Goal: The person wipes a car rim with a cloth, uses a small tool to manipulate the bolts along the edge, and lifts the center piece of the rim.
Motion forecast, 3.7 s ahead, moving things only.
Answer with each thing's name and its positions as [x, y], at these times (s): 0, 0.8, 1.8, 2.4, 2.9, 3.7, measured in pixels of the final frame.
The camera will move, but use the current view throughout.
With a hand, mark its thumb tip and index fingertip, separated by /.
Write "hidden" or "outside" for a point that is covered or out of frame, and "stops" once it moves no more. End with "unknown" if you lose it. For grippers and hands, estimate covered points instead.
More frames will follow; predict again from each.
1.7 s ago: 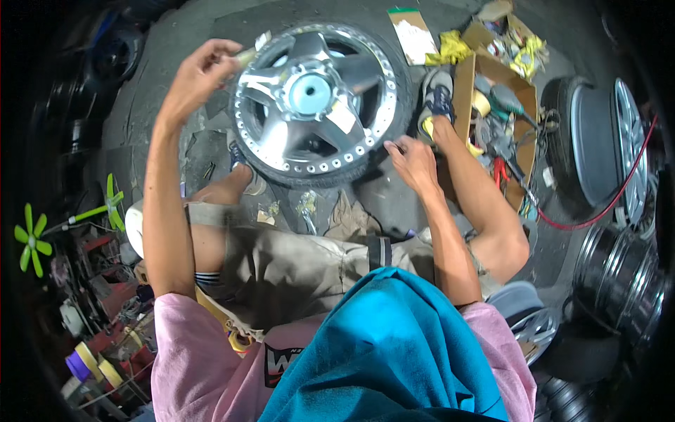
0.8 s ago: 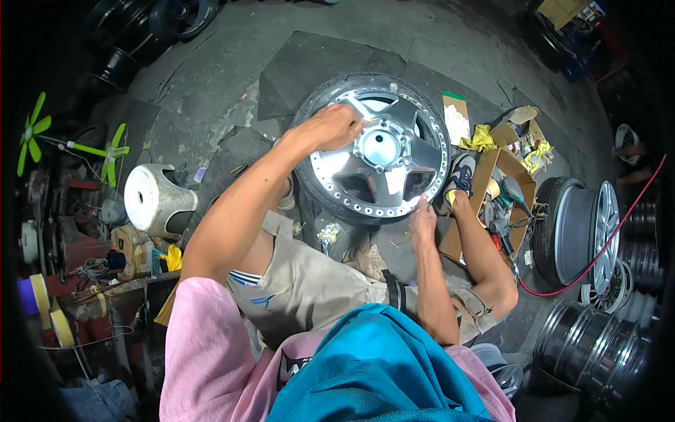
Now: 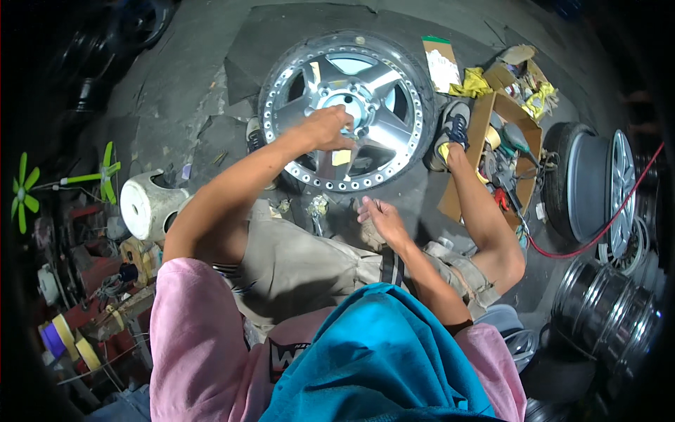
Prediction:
small metal blade tool: [365, 207] [361, 211] hidden [402, 169] [380, 168] [370, 183]
left hand: [352, 146]/[345, 132] [338, 78]/[339, 83] [259, 59]/[269, 60] [279, 94]/[292, 78] [310, 116]/[318, 112] [344, 182]/[348, 176]
right hand: [365, 198]/[362, 213] [363, 214]/[363, 222] [361, 247]/[356, 246] [398, 172]/[391, 158] [385, 179]/[380, 166] [378, 192]/[373, 181]

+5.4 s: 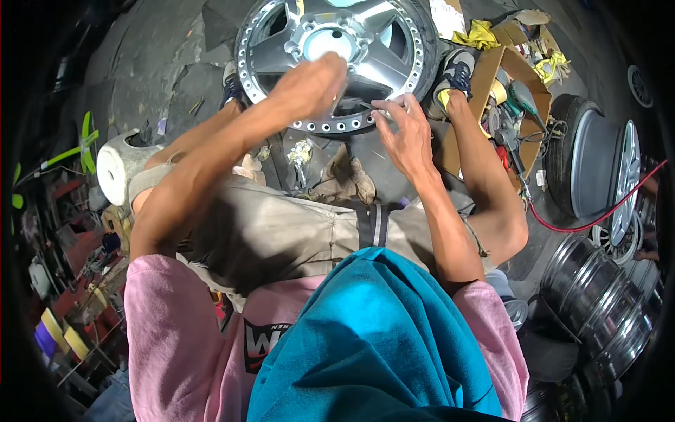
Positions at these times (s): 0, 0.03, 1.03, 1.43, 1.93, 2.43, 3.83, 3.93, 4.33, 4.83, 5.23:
small metal blade tool: [376, 109] [376, 109] [341, 116] [338, 116] [339, 115] [357, 107] [350, 118] [353, 116] [367, 100] [375, 98] [438, 99]
wide piece of yellow masking tape: [327, 89] [327, 89] [327, 89] [327, 89] [328, 87] [328, 88] outside outside [217, 18] [131, 53] [178, 26]
left hand: [336, 83]/[334, 75] [336, 72]/[335, 64] [306, 94]/[312, 91] [305, 99]/[312, 96] [308, 102]/[313, 98] [314, 92]/[316, 86] outside outside outside [117, 28]/[125, 36] [175, 9]/[185, 6]
right hand: [378, 117]/[378, 107] [379, 117]/[379, 106] [342, 121]/[342, 110] [338, 123]/[340, 112] [340, 119]/[340, 109] [353, 111]/[355, 99] [351, 126]/[353, 115] [354, 124]/[355, 113] [365, 106]/[368, 95] [372, 103]/[374, 94] [429, 95]/[436, 88]

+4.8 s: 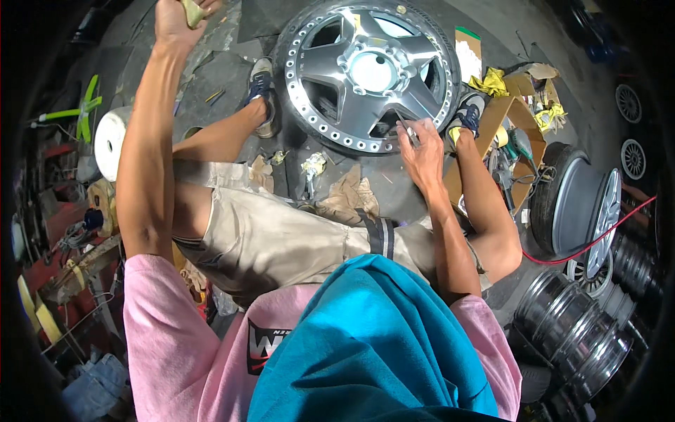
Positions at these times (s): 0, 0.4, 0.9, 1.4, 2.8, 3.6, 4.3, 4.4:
silver five-spoke rim center piece: [370, 73] [370, 73] [370, 73] [370, 73] [401, 83] [377, 66] stops
small metal blade tool: [406, 127] [457, 137] [455, 141] [433, 153] [436, 160] [417, 146] [397, 133] [397, 133]
wide piece of yellow masking tape: [192, 12] [241, 5] outside outside hidden hidden hidden hidden
left hand: outside outside outside outside [326, 76]/[332, 75] [346, 101]/[346, 102] [348, 78]/[358, 72] [347, 75]/[366, 69]
right hand: [403, 131]/[405, 123] [450, 132]/[456, 127] [449, 134]/[453, 131] [427, 147]/[430, 147] [428, 149]/[426, 166] [438, 133]/[439, 122] [400, 142]/[405, 132] [399, 142]/[404, 131]

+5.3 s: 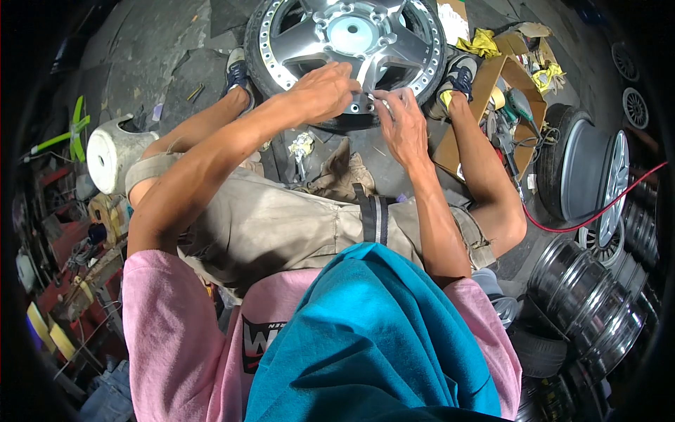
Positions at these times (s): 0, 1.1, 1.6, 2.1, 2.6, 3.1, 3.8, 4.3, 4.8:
small metal blade tool: [378, 101] [402, 92] [411, 93] [414, 94] [409, 96] [403, 97] [362, 32] [347, 34] [343, 38]
narrow strip of masking tape: [364, 72] [365, 31] outside hidden hidden hidden hidden hidden hidden
left hand: [345, 94]/[356, 88] [335, 10]/[331, 8] outside [371, 45]/[365, 41] outside outside unknown
right hand: [383, 103]/[379, 94] [417, 97]/[413, 88] [425, 97]/[421, 90] [422, 95]/[419, 88] [418, 96]/[414, 90] [406, 94]/[408, 88] [364, 32]/[363, 28] [343, 41]/[345, 34] [339, 46]/[341, 36]

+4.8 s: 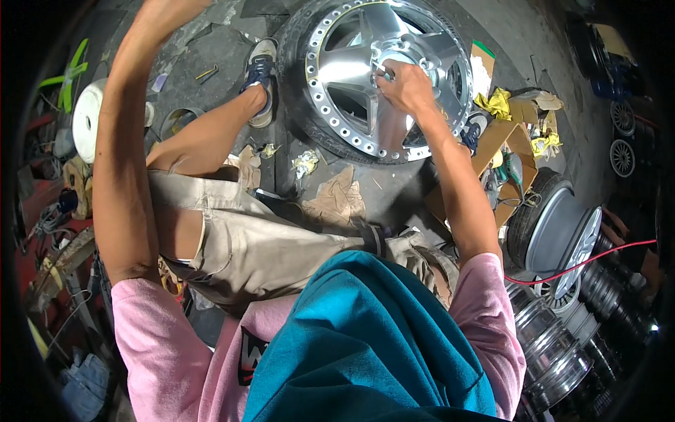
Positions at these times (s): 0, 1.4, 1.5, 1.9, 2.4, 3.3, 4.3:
silver five-spoke rim center piece: [390, 72] [390, 72] [390, 72] [390, 72] [397, 75] [400, 77] [402, 81]
small metal blade tool: [385, 72] [394, 183] [389, 190] [382, 190] [380, 156] [456, 149] [396, 167]
left hand: outside outside outside [293, 11]/[293, 10] [323, 67]/[311, 77] [346, 107]/[343, 133] [368, 171]/[369, 153]
right hand: [379, 79]/[382, 68] [388, 190]/[395, 188] [386, 197]/[390, 194] [369, 198]/[383, 191] [369, 153]/[377, 151] [444, 145]/[444, 141] [390, 162]/[394, 158]

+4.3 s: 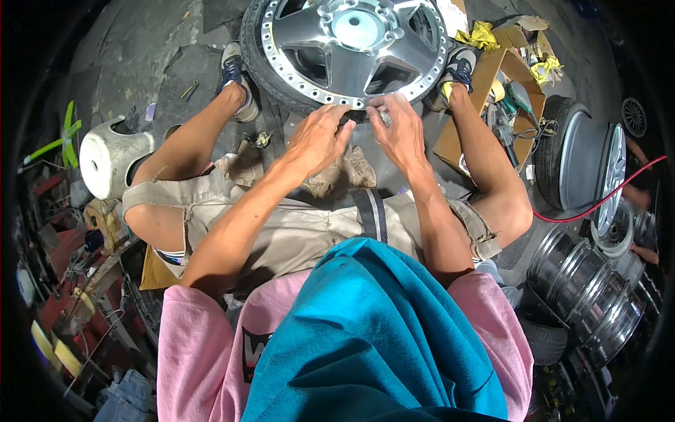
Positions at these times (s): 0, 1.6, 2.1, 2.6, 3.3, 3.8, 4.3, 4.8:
small metal blade tool: [381, 114] [389, 112] [392, 116] [384, 109] [391, 109] [407, 105] [409, 108] [391, 114]
long strip of yellow masking tape: hidden hidden [346, 107] [332, 108] [328, 101] [329, 107] [345, 200] [357, 117]
left hand: [351, 124]/[348, 108] [348, 112]/[350, 98] [344, 103]/[348, 97] [322, 116]/[324, 111] [330, 100]/[309, 112] [332, 117]/[323, 125] [336, 216]/[326, 216] [367, 106]/[359, 114]
right hand: [373, 111]/[376, 106] [377, 111]/[381, 106] [379, 114]/[386, 108] [370, 112]/[378, 113] [374, 106]/[374, 115] [391, 93]/[390, 99] [402, 92]/[400, 100] [381, 98]/[382, 101]

